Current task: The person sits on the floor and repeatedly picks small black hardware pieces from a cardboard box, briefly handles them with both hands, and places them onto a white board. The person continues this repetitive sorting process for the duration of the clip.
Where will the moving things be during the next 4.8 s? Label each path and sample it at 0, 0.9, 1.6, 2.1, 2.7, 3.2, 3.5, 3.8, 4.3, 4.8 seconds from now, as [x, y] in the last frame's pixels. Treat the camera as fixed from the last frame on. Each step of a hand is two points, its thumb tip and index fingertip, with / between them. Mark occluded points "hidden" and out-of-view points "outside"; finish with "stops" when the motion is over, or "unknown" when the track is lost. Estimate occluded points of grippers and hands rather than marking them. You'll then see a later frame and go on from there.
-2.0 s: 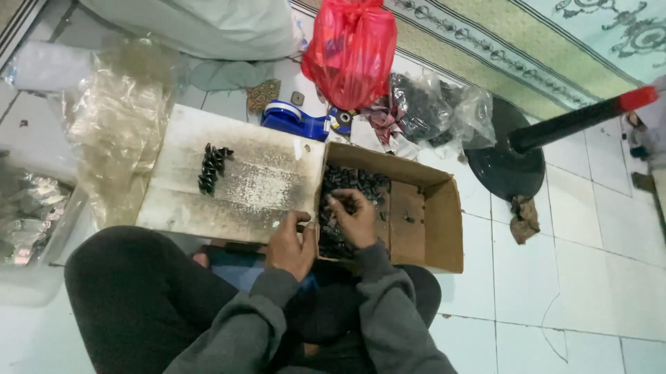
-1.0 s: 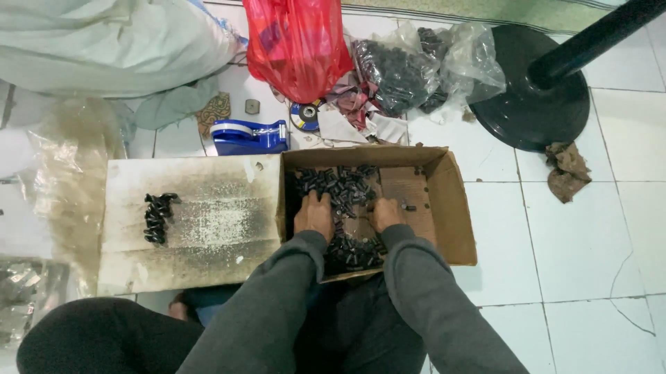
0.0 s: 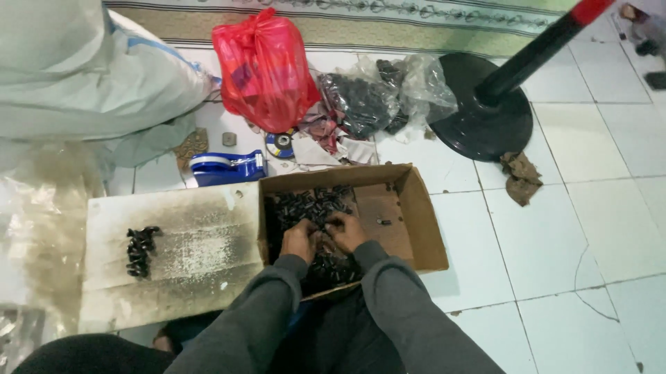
small black hardware piece: [326, 225] [266, 265] [217, 283] [213, 284] [217, 285] [205, 281] [174, 281] [155, 276] stops
left hand: [316, 234]/[314, 230] [234, 275]/[239, 270] [208, 290]/[209, 282] [206, 290]/[210, 283] [214, 288]/[213, 283] [202, 284]/[204, 279] [169, 296]/[168, 286] [170, 299]/[163, 289] [180, 297]/[167, 285] [188, 296]/[174, 286]
right hand: [331, 227]/[329, 220] [269, 260]/[268, 261] [228, 281]/[230, 271] [217, 288]/[221, 278] [221, 288]/[219, 282] [203, 293]/[208, 278] [184, 282]/[183, 271] [168, 274]/[168, 249] [165, 270]/[164, 236] [165, 273]/[164, 240]

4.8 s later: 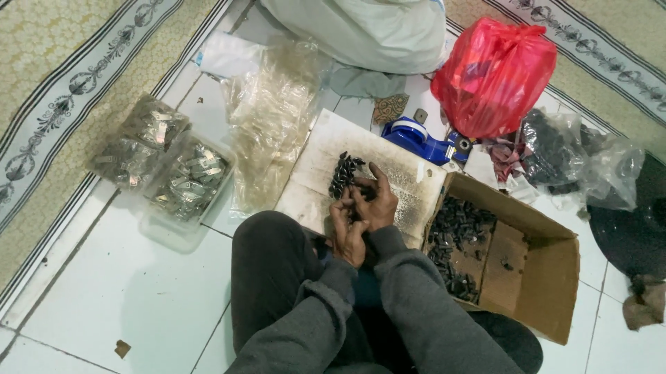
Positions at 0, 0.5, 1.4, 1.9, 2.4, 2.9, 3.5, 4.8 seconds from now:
small black hardware piece: hidden hidden hidden hidden hidden [458, 234] [426, 228] [417, 229]
left hand: [364, 219]/[351, 203] [368, 220]/[353, 201] [440, 250]/[446, 244] [451, 232]/[451, 231] [443, 236]/[432, 235] [454, 241]/[459, 232] [428, 234]/[428, 223] [415, 234]/[412, 224]
right hand: [353, 190]/[372, 164] [351, 187]/[371, 165] [478, 243]/[483, 239] [452, 240]/[452, 233] [448, 241]/[447, 238] [459, 242]/[462, 237] [445, 238]/[451, 235] [421, 232]/[424, 228]

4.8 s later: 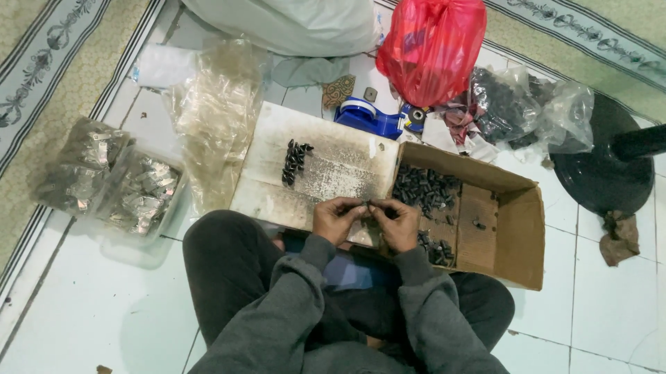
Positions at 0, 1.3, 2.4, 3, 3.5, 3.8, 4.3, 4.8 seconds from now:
small black hardware piece: [367, 205] [354, 193] [305, 180] [312, 177] hidden hidden hidden hidden
left hand: [365, 210]/[361, 201] [352, 201]/[349, 194] [316, 209]/[312, 193] [322, 209]/[316, 194] [380, 225]/[380, 206] [418, 223]/[424, 211] [409, 198]/[412, 181] [418, 190]/[408, 186]
right hand: [371, 207]/[374, 203] [358, 197]/[359, 192] [313, 182]/[337, 153] [320, 182]/[335, 157] [391, 205]/[393, 196] [444, 213]/[445, 209] [428, 212]/[426, 207] [422, 216]/[422, 209]

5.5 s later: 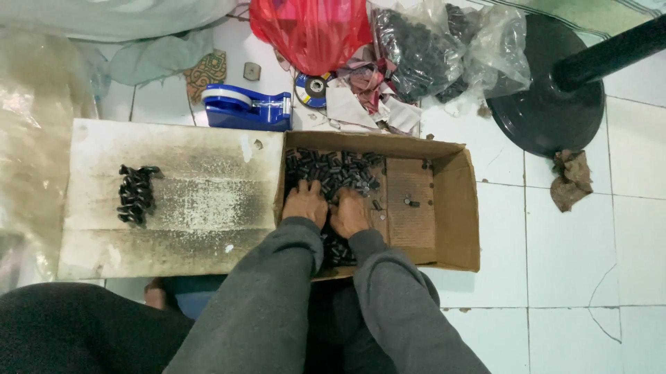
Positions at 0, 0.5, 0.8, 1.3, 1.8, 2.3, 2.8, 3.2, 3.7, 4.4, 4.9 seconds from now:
small black hardware piece: hidden hidden hidden hidden [270, 221] [245, 215] [240, 217] [229, 203] [231, 204] [235, 212] [227, 207]
left hand: [317, 202]/[310, 205] [319, 218]/[314, 217] [320, 218]/[318, 218] [314, 224]/[313, 219] [270, 229]/[266, 214] [246, 219]/[244, 209] [246, 207]/[251, 204] [215, 202]/[228, 199] [226, 207]/[232, 200] [235, 213]/[231, 207] [224, 213]/[222, 206]
right hand: [332, 204]/[336, 198] [330, 217]/[335, 198] [332, 219]/[334, 208] [333, 216]/[335, 204] [302, 194]/[306, 186] [311, 196]/[315, 190] [226, 226]/[224, 226] [235, 208]/[240, 203] [236, 208]/[237, 199] [242, 218]/[233, 212] [233, 212]/[234, 204]

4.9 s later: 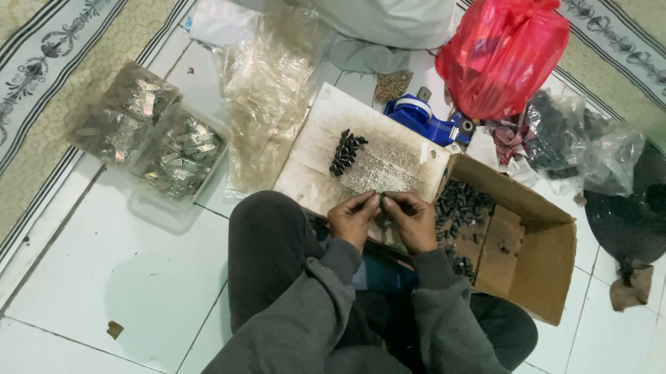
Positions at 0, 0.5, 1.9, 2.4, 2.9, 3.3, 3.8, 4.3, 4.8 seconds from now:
small black hardware piece: [380, 194] [362, 182] [351, 177] [354, 178] hidden hidden hidden hidden hidden
left hand: [378, 198]/[371, 192] [354, 198]/[361, 197] [351, 200]/[361, 200] [354, 202]/[358, 201] [400, 236]/[397, 224] [456, 261]/[457, 255] [439, 237]/[444, 215] [437, 224]/[433, 219] [439, 242]/[431, 239]
right hand: [387, 200]/[387, 194] [369, 189]/[371, 173] [360, 193]/[370, 169] [363, 201]/[378, 169] [419, 239]/[423, 225] [507, 243]/[508, 238] [485, 242]/[483, 241] [479, 234]/[478, 230] [468, 221]/[469, 215]

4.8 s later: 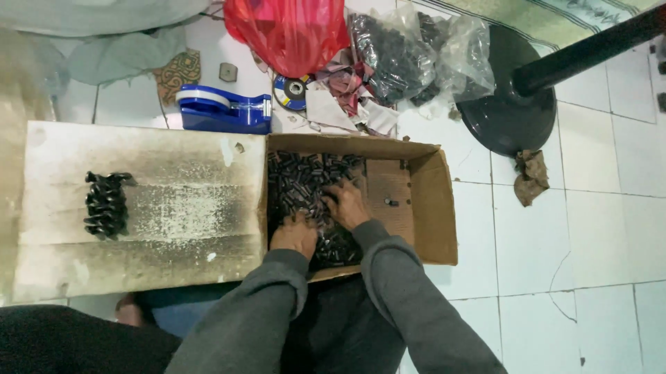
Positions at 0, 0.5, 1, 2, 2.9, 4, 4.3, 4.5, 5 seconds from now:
small black hardware piece: hidden hidden [324, 200] [289, 225] [231, 239] [219, 236] [216, 232] [201, 234] [151, 213]
left hand: [309, 232]/[303, 229] [299, 226]/[297, 229] [302, 238]/[295, 214] [271, 233]/[271, 223] [227, 249]/[220, 237] [211, 248]/[206, 238] [211, 242]/[204, 234] [191, 243]/[184, 236] [176, 252]/[155, 233]
right hand: [327, 196]/[328, 189] [323, 213]/[325, 203] [322, 207]/[326, 200] [301, 223]/[311, 211] [245, 243]/[250, 233] [222, 242]/[226, 220] [223, 238]/[228, 229] [213, 238]/[216, 228] [167, 213]/[163, 205]

